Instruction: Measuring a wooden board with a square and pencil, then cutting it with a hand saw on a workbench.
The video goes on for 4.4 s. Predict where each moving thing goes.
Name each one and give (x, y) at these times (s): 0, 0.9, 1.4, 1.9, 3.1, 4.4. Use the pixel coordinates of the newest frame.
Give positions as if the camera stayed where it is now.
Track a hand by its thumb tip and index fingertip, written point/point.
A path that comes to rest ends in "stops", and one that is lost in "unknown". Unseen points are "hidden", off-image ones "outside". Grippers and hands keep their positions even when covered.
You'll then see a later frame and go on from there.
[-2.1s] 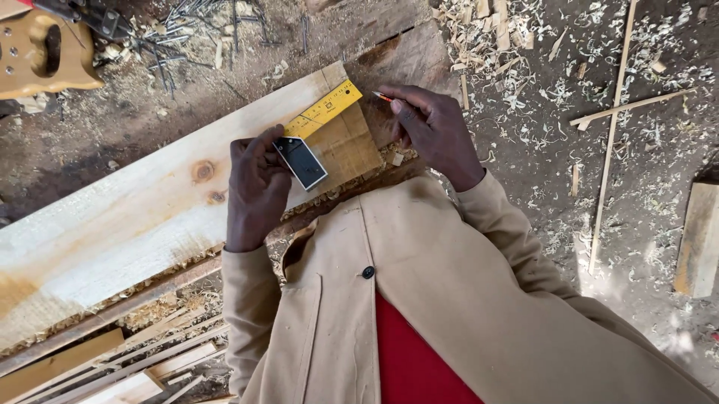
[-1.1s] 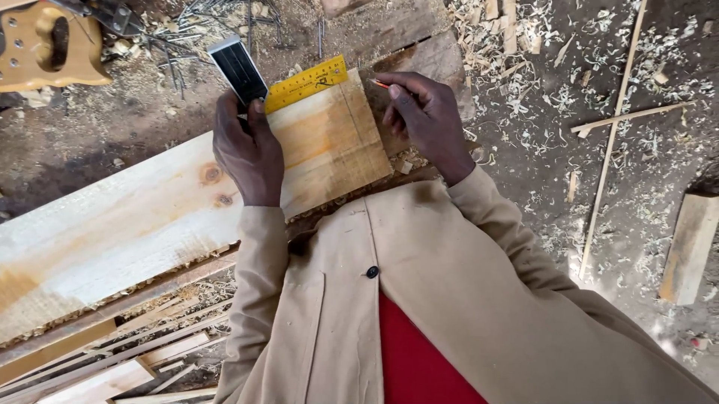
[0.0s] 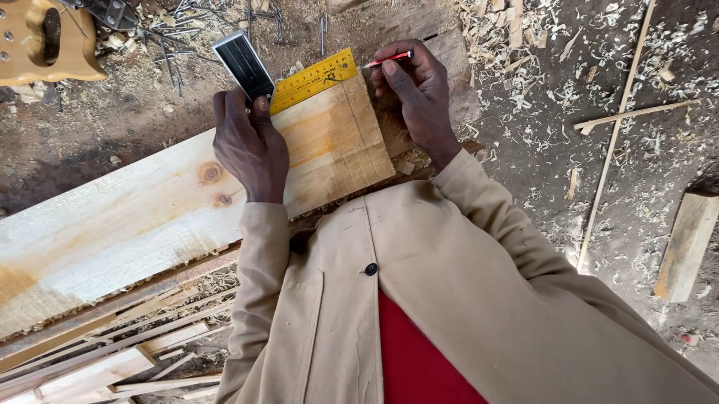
yellow try square with black handle: (288, 91) (287, 91) (277, 89) (341, 145) (353, 83) (356, 95)
red pencil: (389, 59) (382, 62) (408, 51) (380, 114) (405, 85) (373, 78)
left hand: (255, 95)/(252, 106) (253, 94)/(251, 103) (251, 115)/(249, 117) (305, 134)/(314, 109) (348, 65)/(327, 40) (350, 71)/(328, 50)
right hand: (385, 65)/(380, 59) (381, 64)/(373, 63) (411, 58)/(397, 47) (370, 156)/(367, 124) (400, 82)/(387, 62) (378, 85)/(368, 65)

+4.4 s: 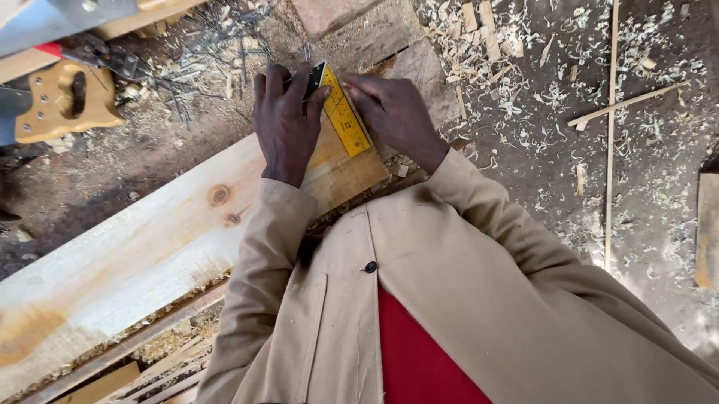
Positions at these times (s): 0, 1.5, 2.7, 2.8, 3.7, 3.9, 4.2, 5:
yellow try square with black handle: (337, 103) (365, 164) (370, 174) (369, 175) (371, 178) (376, 177) (363, 164) (184, 44)
red pencil: (351, 88) (401, 150) (378, 131) (380, 133) (398, 193) (415, 176) (368, 140) (215, 24)
wide pale wooden board: (163, 238) (163, 238) (163, 238) (163, 238) (163, 238) (163, 238) (163, 238) (40, 307)
left hand: (329, 82)/(307, 69) (393, 206)/(385, 185) (381, 204)/(365, 157) (380, 205)/(365, 157) (378, 211)/(371, 159) (385, 214)/(375, 181) (383, 217)/(366, 191) (98, 304)/(71, 284)
right hand: (355, 92)/(345, 78) (417, 157)/(400, 143) (387, 140)/(373, 116) (389, 142)/(376, 118) (407, 192)/(392, 184) (428, 189)/(408, 170) (369, 194)/(368, 201) (190, 95)/(186, 45)

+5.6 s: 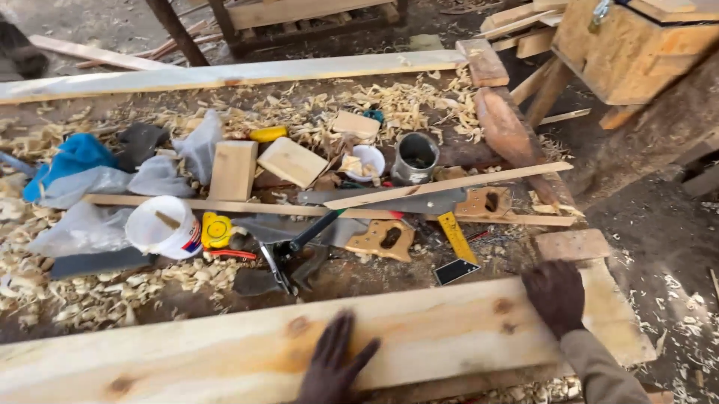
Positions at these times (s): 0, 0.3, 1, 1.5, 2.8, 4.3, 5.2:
wide pale wooden board: (303, 350) (309, 332) (355, 326) (401, 314) (542, 297) (540, 303) (529, 302)
hand saw with light wooden handle: (318, 231) (314, 226) (482, 288) outside outside (693, 260) outside
left hand: (372, 374)/(377, 338) (415, 355)/(412, 321) (416, 350)/(386, 292) (451, 366)/(463, 294) (690, 280)/(689, 252) (673, 343)/(655, 273) (669, 343)/(644, 272)
right hand: (518, 268)/(530, 281) (394, 257)/(380, 240) (551, 322)/(554, 309) outside outside outside outside

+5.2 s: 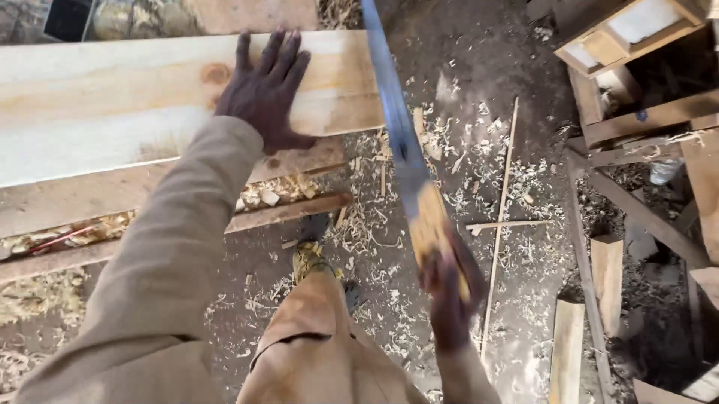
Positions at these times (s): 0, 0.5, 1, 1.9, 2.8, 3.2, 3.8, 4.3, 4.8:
wide pale wooden board: (146, 101) (148, 106) (146, 111) (151, 110) (338, 84) (202, 102) (145, 94) (128, 112) (113, 110)
hand saw with light wooden handle: (407, 151) (393, 77) (395, 55) (412, 206) (444, 85) (429, 69) (399, 50) (405, 177) (407, 207)
left hand: (321, 150)/(307, 55) (321, 148)/(309, 56) (321, 150)/(310, 55) (319, 151)/(306, 59) (326, 145)/(335, 63) (331, 149)/(328, 60) (323, 148)/(311, 53) (321, 149)/(307, 55) (315, 149)/(302, 56)
right hand: (443, 250)/(436, 227) (427, 155)/(423, 134) (426, 126)/(423, 102) (453, 315)/(449, 295) (424, 161)/(438, 130) (439, 164)/(432, 140) (422, 136)/(413, 124) (438, 269)/(430, 255) (444, 318)/(445, 298)

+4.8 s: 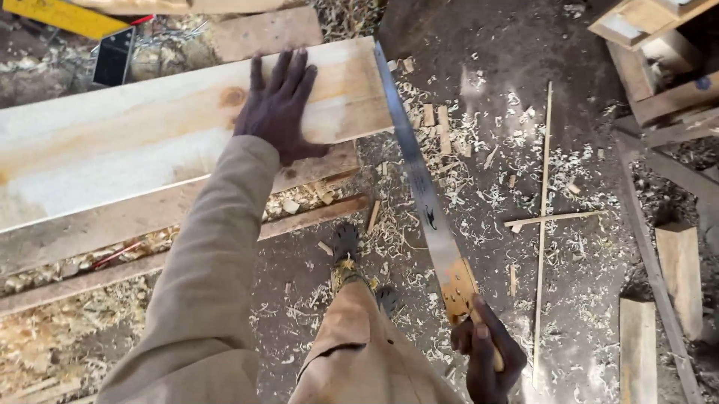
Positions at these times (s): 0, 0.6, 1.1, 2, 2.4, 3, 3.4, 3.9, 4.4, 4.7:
wide pale wooden board: (152, 137) (139, 148) (141, 140) (143, 145) (145, 141) (166, 135) (154, 142) (145, 140) (149, 149) (135, 139)
hand saw with light wooden handle: (427, 202) (431, 212) (420, 154) (415, 134) (433, 188) (404, 51) (421, 151) (433, 174) (412, 79) (426, 154)
right hand: (474, 314)/(474, 293) (478, 321)/(475, 296) (453, 252)/(456, 228) (443, 218)/(441, 193) (471, 288)/(460, 263) (444, 131)/(440, 102) (485, 223)/(477, 211) (491, 253)/(481, 233) (451, 142)/(443, 120) (478, 242)/(469, 223)

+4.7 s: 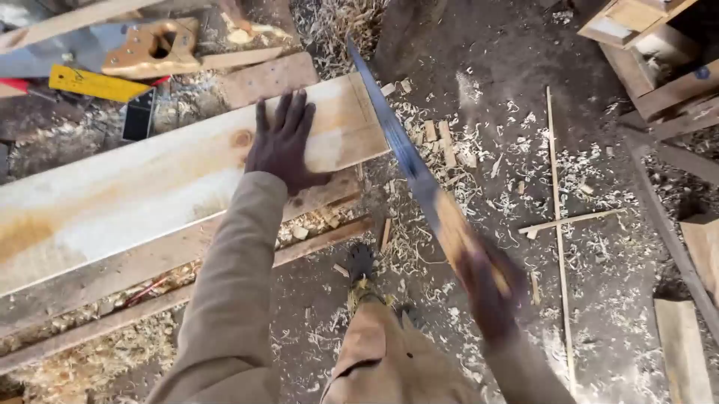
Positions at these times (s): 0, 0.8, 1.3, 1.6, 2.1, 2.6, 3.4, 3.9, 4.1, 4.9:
wide pale wooden board: (157, 185) (165, 194) (172, 184) (182, 186) (168, 176) (169, 182) (183, 186) (174, 178) (173, 179) (189, 188)
hand saw with light wooden handle: (416, 174) (392, 86) (419, 175) (404, 116) (405, 100) (425, 168) (427, 148) (445, 242) (395, 118) (426, 197)
left hand: (336, 180)/(312, 104) (336, 181)/(320, 108) (337, 182)/(317, 105) (370, 170)/(335, 107) (344, 152)/(331, 113) (308, 191)/(280, 124) (306, 190)/(289, 123) (304, 186)/(281, 118) (311, 189)/(285, 122) (306, 185)/(282, 120)
right hand: (474, 251)/(462, 234) (424, 147)/(419, 128) (459, 254)/(454, 251) (444, 181)/(435, 158) (458, 143)/(441, 119) (492, 230)/(479, 201) (467, 230)/(458, 229) (520, 344)/(508, 313) (445, 185)/(438, 166) (481, 274)/(460, 263)

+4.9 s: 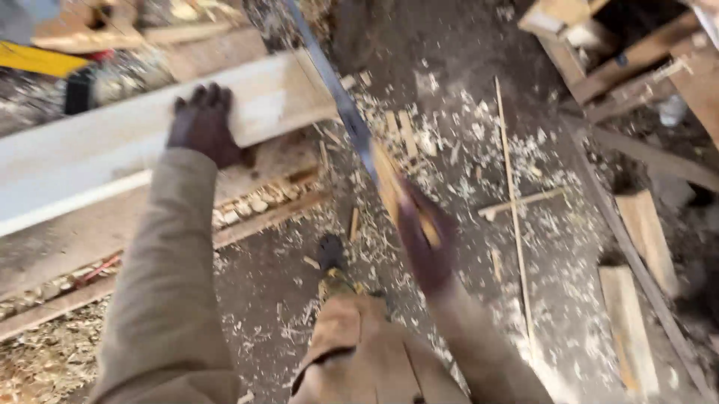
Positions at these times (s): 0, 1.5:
wide pale wooden board: (124, 146) (108, 142)
right hand: (406, 193)/(391, 189) (405, 203)/(406, 185)

